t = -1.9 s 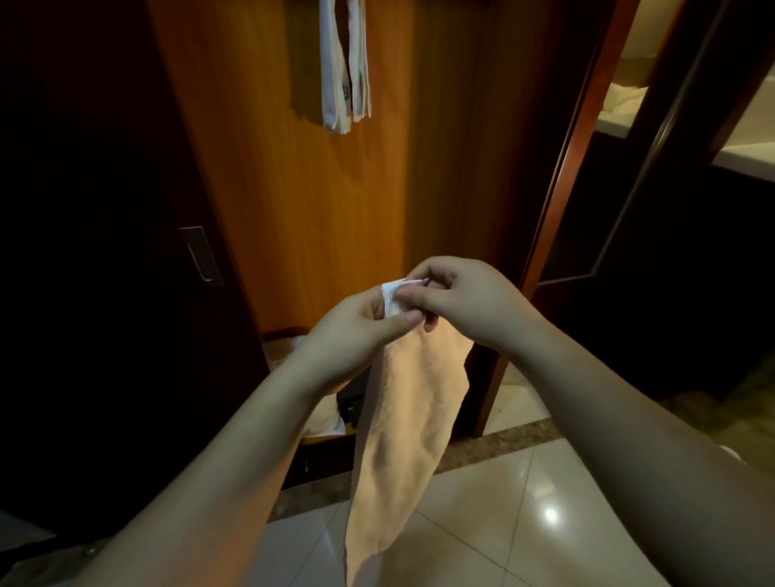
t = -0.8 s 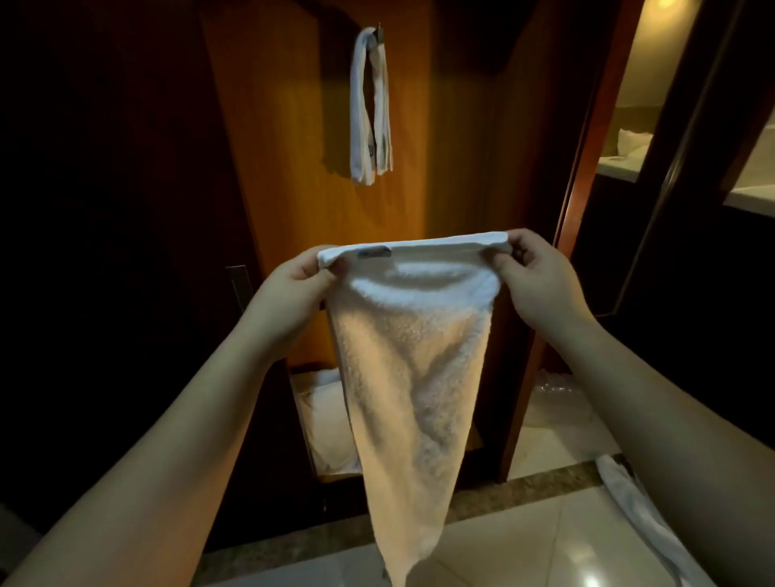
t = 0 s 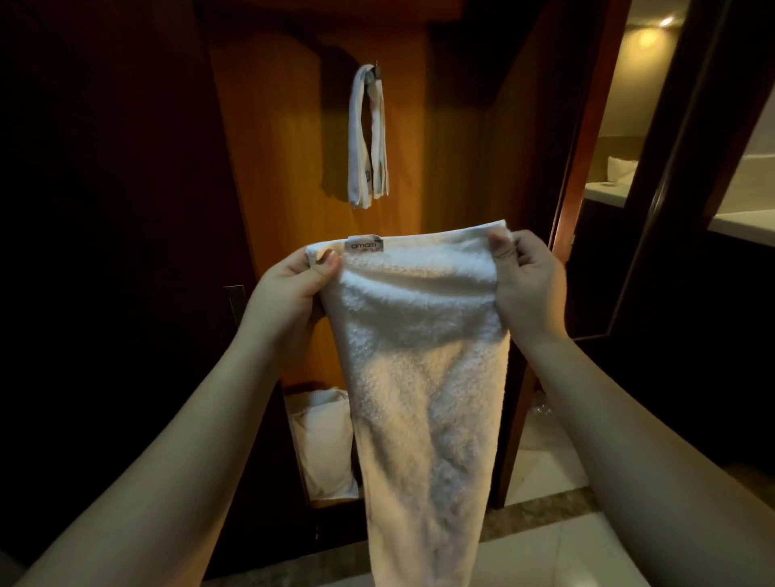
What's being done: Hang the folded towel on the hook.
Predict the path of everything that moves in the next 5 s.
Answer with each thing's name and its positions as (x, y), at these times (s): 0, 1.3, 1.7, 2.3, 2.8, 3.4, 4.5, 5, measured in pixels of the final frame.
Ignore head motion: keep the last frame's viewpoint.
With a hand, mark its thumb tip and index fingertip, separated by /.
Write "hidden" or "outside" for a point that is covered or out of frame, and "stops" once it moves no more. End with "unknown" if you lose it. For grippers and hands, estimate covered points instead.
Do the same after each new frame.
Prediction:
white hand towel with label and logo: (424, 393) (399, 447) (390, 451) (376, 458) (406, 425) (417, 417) (389, 382) (352, 375)
left hand: (338, 255)/(354, 250) (340, 333)/(360, 327) unknown
right hand: (494, 229)/(492, 266) (466, 318)/(418, 334) unknown

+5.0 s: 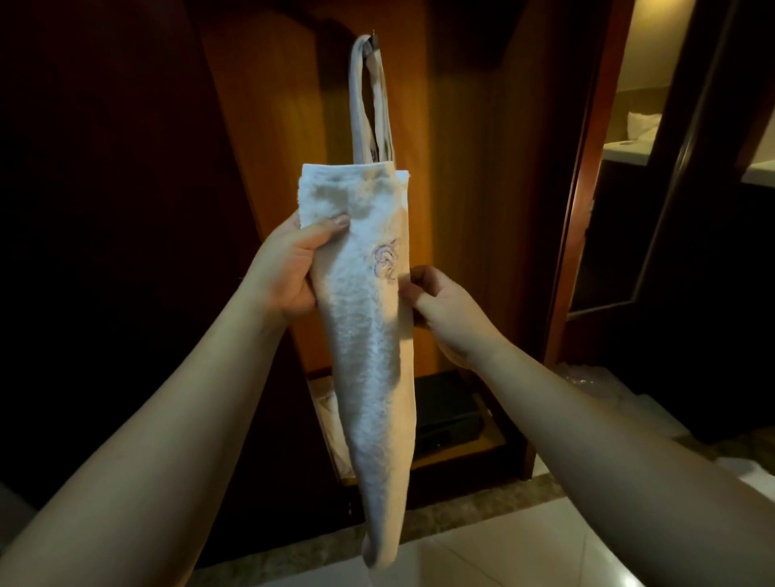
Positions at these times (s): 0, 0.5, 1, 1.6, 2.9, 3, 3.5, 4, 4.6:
white hand towel with label and logo: (369, 357) (382, 369) (403, 344) (415, 338) (423, 353) (424, 357) (424, 365) (430, 377) (453, 273)
left hand: (347, 223)/(353, 207) (365, 233)/(367, 212) (357, 190)/(365, 189) (360, 185)/(365, 184) (334, 210)/(318, 213) (330, 211)/(312, 215) (343, 216)/(327, 220) (372, 271)/(390, 301) (424, 337)/(419, 317)
right hand: (392, 277)/(392, 275) (382, 291)/(389, 287) (403, 321)/(397, 322) (428, 293)/(415, 312) (442, 332)/(437, 316) (439, 325)/(435, 310) (429, 388)/(420, 390) (435, 284)/(421, 297) (471, 200)/(473, 214)

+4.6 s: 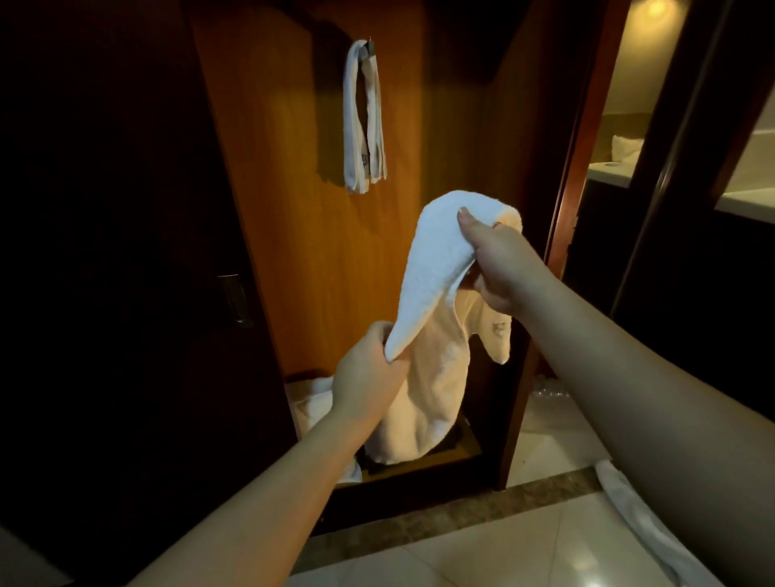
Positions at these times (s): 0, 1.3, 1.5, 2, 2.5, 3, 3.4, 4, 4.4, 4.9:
white hand towel with label and logo: (436, 284) (424, 296) (426, 292) (433, 303) (445, 281) (428, 200) (386, 147) (383, 82) (383, 22) (372, 22)
left hand: (404, 347)/(400, 327) (283, 325)/(292, 303) (295, 322)/(296, 283) (277, 336)/(282, 340) (327, 392)/(324, 372) (367, 336)/(368, 333) (378, 175)/(423, 175) (347, 83)/(359, 101) (347, 19)/(345, 35) (340, 8)/(350, 33)
right hand: (457, 213)/(459, 227) (528, 251)/(536, 266) (532, 253)/(533, 271) (540, 264)/(534, 279) (520, 236)/(509, 255) (473, 164)/(468, 193) (431, 114)/(426, 148) (421, 81)/(421, 100) (414, 21)/(410, 45) (397, 18)/(400, 39)

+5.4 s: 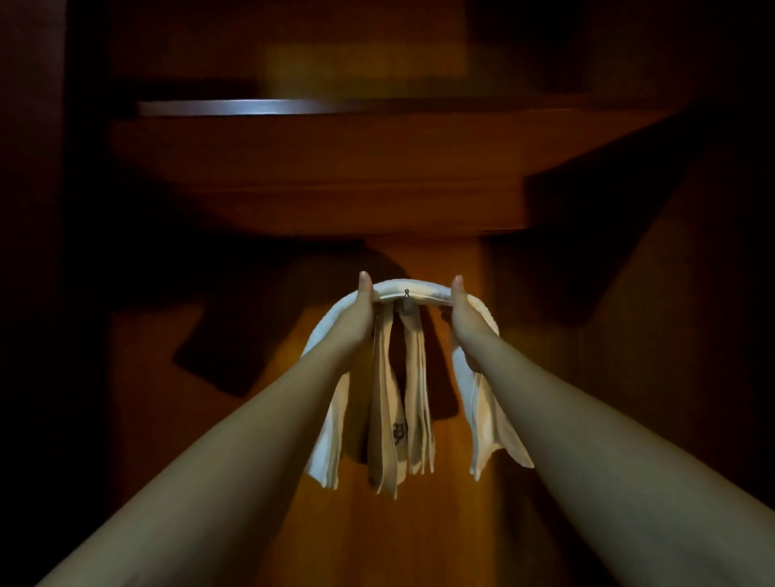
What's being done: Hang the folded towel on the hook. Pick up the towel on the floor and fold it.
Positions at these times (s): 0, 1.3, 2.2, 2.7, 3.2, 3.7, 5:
white hand towel with label and logo: (409, 290) (404, 475) stops
left hand: (369, 273)/(394, 298) outside unknown
right hand: (457, 267)/(446, 294) outside unknown

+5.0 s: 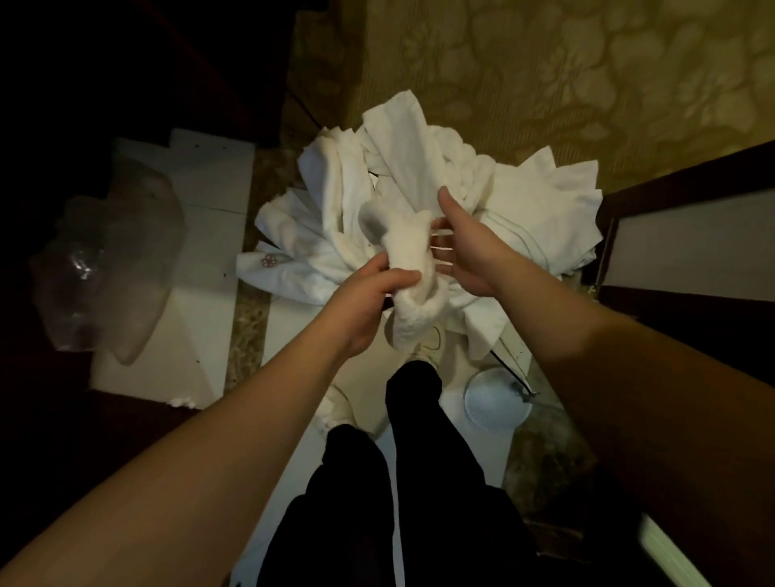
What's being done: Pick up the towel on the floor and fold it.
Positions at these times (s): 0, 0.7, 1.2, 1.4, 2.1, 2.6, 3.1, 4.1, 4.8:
white hand towel: (408, 269) (327, 334) (156, 539) outside outside outside outside outside outside
left hand: (419, 279)/(420, 257) outside/(80, 498) unknown

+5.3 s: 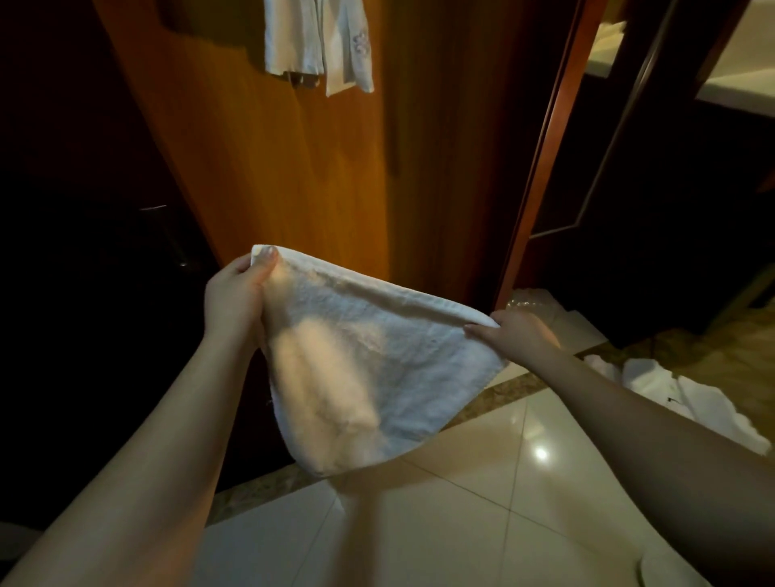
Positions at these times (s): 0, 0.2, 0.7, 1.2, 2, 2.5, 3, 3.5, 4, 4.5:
white hand towel: (369, 369) (370, 361) (413, 388) (427, 380) (386, 349) (382, 318) (386, 318) (385, 330) (383, 329) (378, 297)
left hand: (275, 249)/(282, 253) (283, 262)/(297, 269) (356, 285)/(379, 289) (382, 270)/(416, 259) (339, 219)/(356, 223) (286, 190)/(309, 185) (272, 186)/(297, 189) (249, 143)/(269, 133) (277, 187)/(301, 194) (307, 190)/(311, 185)
right hand: (464, 322)/(496, 342) (449, 321)/(473, 341) (421, 322)/(398, 301) (398, 256)/(404, 261) (431, 279)/(457, 287) (467, 197)/(478, 163) (482, 177)/(475, 167) (513, 112)/(502, 132) (457, 189)/(450, 196) (458, 173)/(431, 177)

